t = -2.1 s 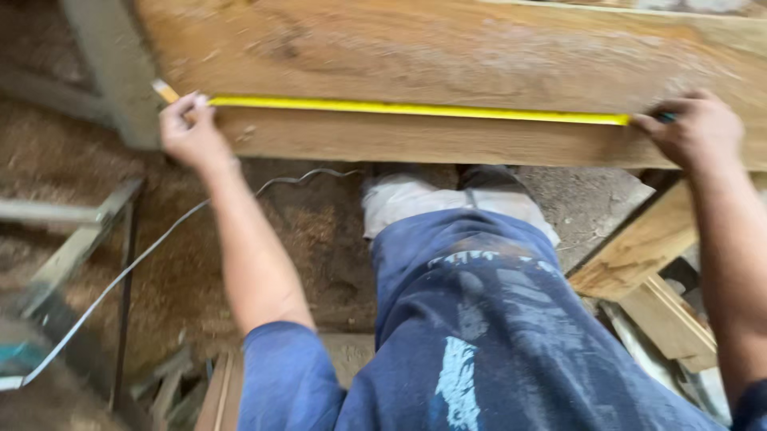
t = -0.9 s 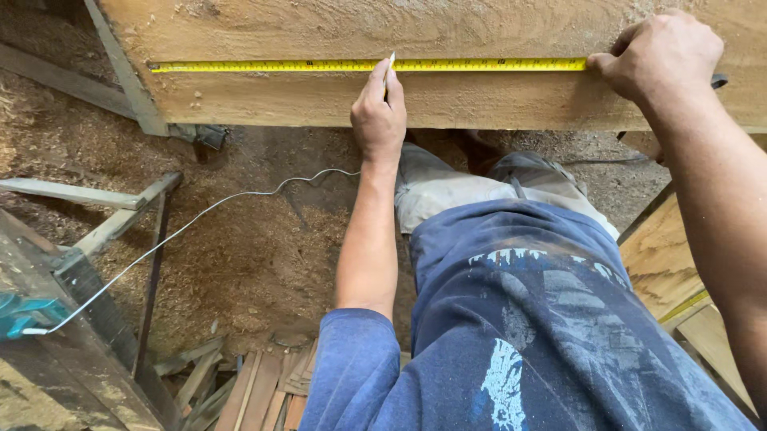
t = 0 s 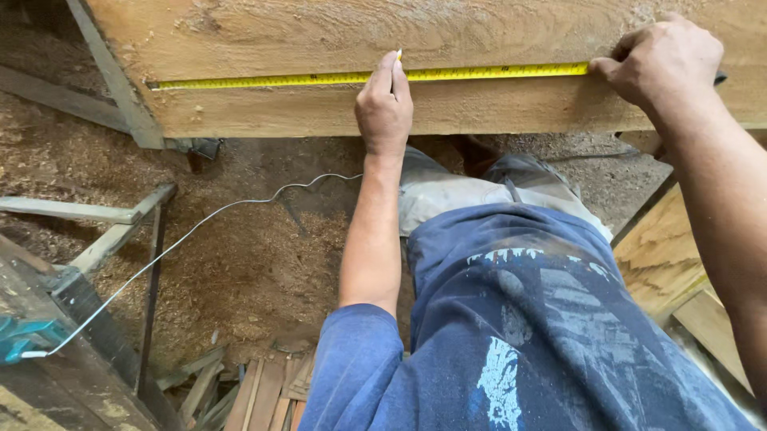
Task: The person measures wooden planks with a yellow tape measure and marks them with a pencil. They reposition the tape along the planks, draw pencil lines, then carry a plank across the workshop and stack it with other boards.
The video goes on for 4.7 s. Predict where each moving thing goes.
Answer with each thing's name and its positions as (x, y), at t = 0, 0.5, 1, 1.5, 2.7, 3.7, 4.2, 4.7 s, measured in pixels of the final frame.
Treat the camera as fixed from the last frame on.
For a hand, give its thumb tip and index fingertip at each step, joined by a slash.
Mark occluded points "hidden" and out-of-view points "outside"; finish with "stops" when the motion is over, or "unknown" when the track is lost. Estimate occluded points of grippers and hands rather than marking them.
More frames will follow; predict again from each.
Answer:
yellow tape measure: (417, 74) (436, 178) (433, 179) (435, 183) (657, 90) (652, 31) (644, 35) (642, 40)
yellow pencil: (398, 59) outside (396, 20) (391, 121) (373, 80) (373, 56) (376, 66) (364, 67)
left hand: (399, 71)/(395, 58) outside (395, 26)/(395, 11) (389, 134)/(389, 122) (392, 84)/(378, 68) (390, 50)/(373, 38) (388, 55)/(378, 46) (377, 54)/(368, 49)
right hand: (589, 70)/(619, 57) (560, 188)/(570, 183) (562, 184)/(572, 183) (571, 184)/(582, 181) unknown

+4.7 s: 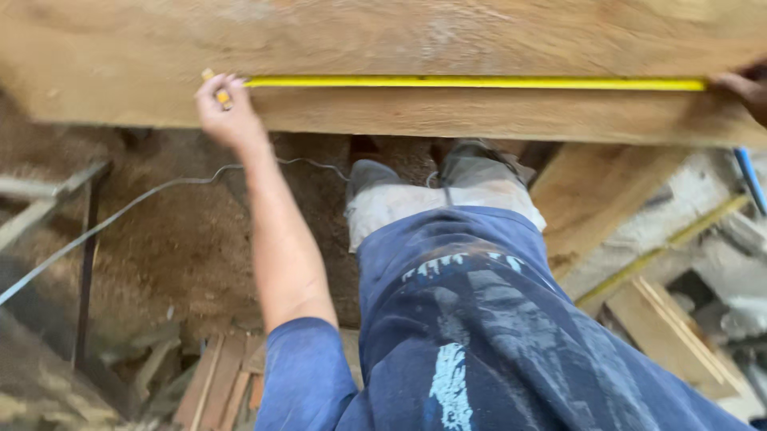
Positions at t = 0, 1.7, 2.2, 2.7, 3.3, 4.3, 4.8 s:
yellow tape measure: (479, 81) (498, 83) (451, 192) (448, 190) (434, 185) (442, 228) (417, 232)
yellow pencil: (218, 90) (509, 77) (502, 93) (496, 107) hidden (291, 174) (334, 230)
left hand: (232, 77)/(221, 73) (506, 79)/(510, 66) outside (490, 119)/(491, 112) outside (300, 168)/(296, 153) (338, 235)/(341, 218)
right hand: (689, 90)/(716, 87) (678, 100)/(695, 96) (584, 200)/(595, 196) (572, 203)/(582, 203) (572, 211)/(581, 209) (536, 259)/(543, 258) (475, 332)/(482, 329)

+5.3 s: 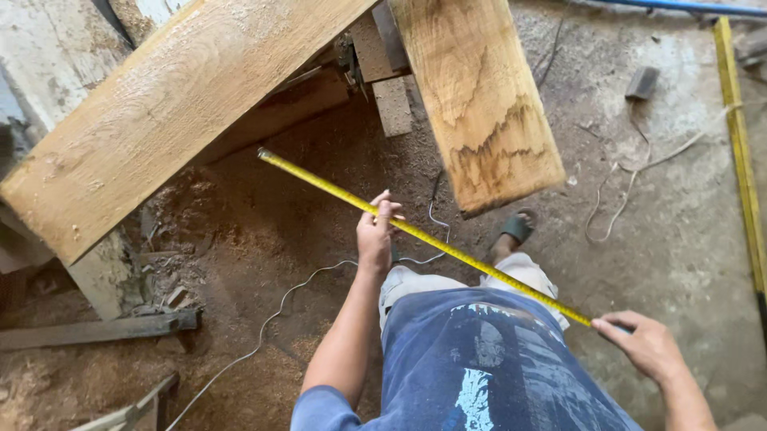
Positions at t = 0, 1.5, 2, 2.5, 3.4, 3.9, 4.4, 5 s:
yellow tape measure: (431, 241) outside outside outside outside outside outside outside
left hand: (383, 205)/(388, 198) outside outside outside outside outside outside outside
right hand: (598, 325)/(605, 321) outside outside outside outside outside outside outside

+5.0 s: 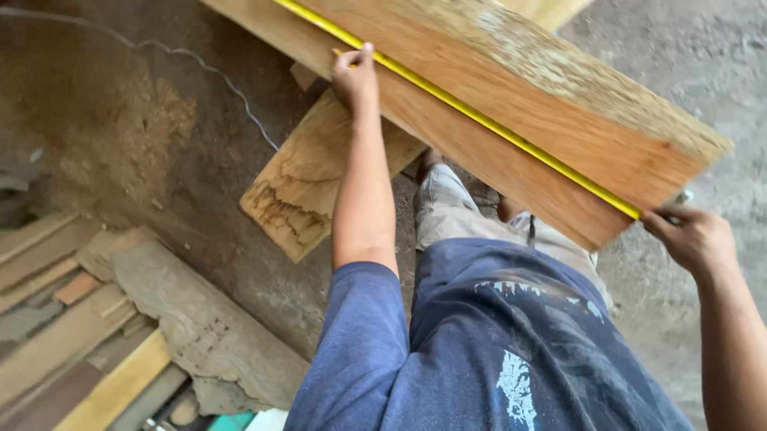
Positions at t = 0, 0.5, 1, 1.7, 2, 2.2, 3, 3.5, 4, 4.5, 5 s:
yellow tape measure: (461, 108) (480, 110) (453, 60) (281, 105) (257, 126) (228, 136) outside outside outside outside outside
yellow pencil: (338, 53) (231, 29) hidden hidden hidden hidden hidden outside outside outside outside
left hand: (367, 33)/(362, 47) (238, 19)/(235, 6) (342, 214)/(348, 216) (343, 309)/(351, 305) (293, 313)/(303, 313) (238, 303)/(251, 301) (152, 186)/(162, 188) outside outside outside outside
right hand: (646, 219)/(656, 220) (640, 210)/(654, 213) (612, 182)/(624, 180) (409, 192)/(415, 186) (354, 208)/(364, 203) (319, 207)/(329, 203) (210, 79)/(227, 80) outside outside outside outside

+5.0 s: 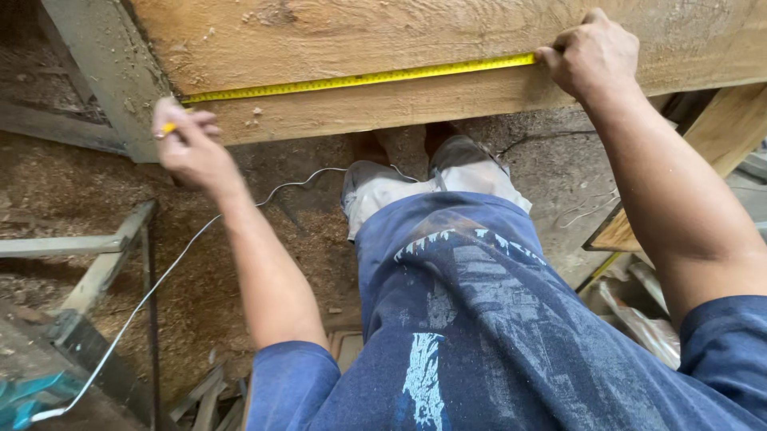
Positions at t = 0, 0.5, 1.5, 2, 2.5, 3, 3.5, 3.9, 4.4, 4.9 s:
yellow tape measure: (366, 79) (361, 76) (390, 53) (439, 42) (423, 45) (390, 51) (382, 52) (383, 62) (345, 80) (344, 85)
yellow pencil: (170, 127) (390, 118) (168, 93) (205, 86) (193, 96) (157, 100) (155, 97) (359, 106) (418, 74) (412, 83)
left hand: (187, 108)/(186, 97) (396, 107)/(391, 96) (181, 61)/(163, 58) (216, 64)/(209, 64) (205, 67)/(198, 70) (163, 71)/(156, 72) (156, 63)/(143, 58) (379, 79)/(374, 64) (429, 63)/(418, 68) (421, 69)/(412, 76)
right hand: (539, 56)/(557, 48) (523, 52)/(542, 47) (567, 30)/(591, 22) (590, 29)/(600, 26) (606, 21)/(621, 18) (561, 29)/(578, 23) (558, 29)/(582, 24) (542, 42)/(565, 39) (513, 58)/(535, 60) (498, 62)/(518, 63)

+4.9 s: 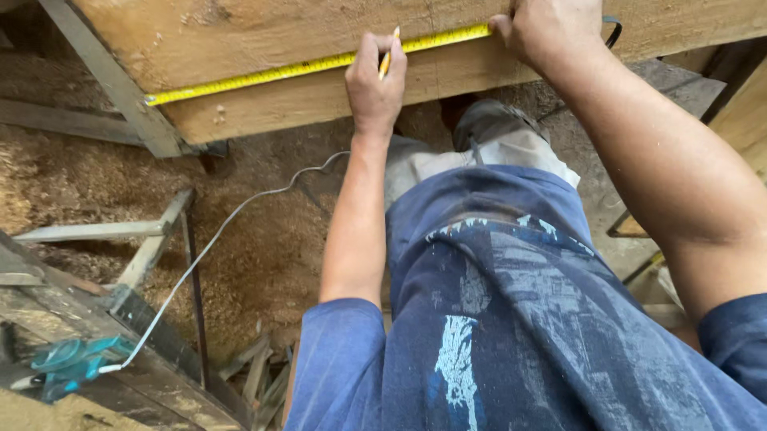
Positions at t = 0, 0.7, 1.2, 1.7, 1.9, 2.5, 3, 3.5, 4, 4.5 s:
yellow tape measure: (326, 63) (331, 59) (381, 169) (380, 170) (379, 172) (410, 178) (476, 109) outside outside outside
yellow pencil: (388, 56) (391, 67) outside (369, 44) (375, 70) (371, 55) (221, 142) outside (411, 127) (453, 49)
left hand: (397, 39)/(388, 48) (403, 42)/(394, 51) outside outside (387, 53)/(381, 68) (381, 43)/(375, 41) (219, 108)/(209, 102) outside (411, 102)/(409, 103) (464, 33)/(451, 14)
right hand: (493, 23)/(518, 21) (496, 25)/(520, 16) (485, 140)/(500, 133) (496, 140)/(510, 131) (501, 139)/(514, 131) (534, 143)/(547, 136) (660, 102)/(677, 96) outside outside outside

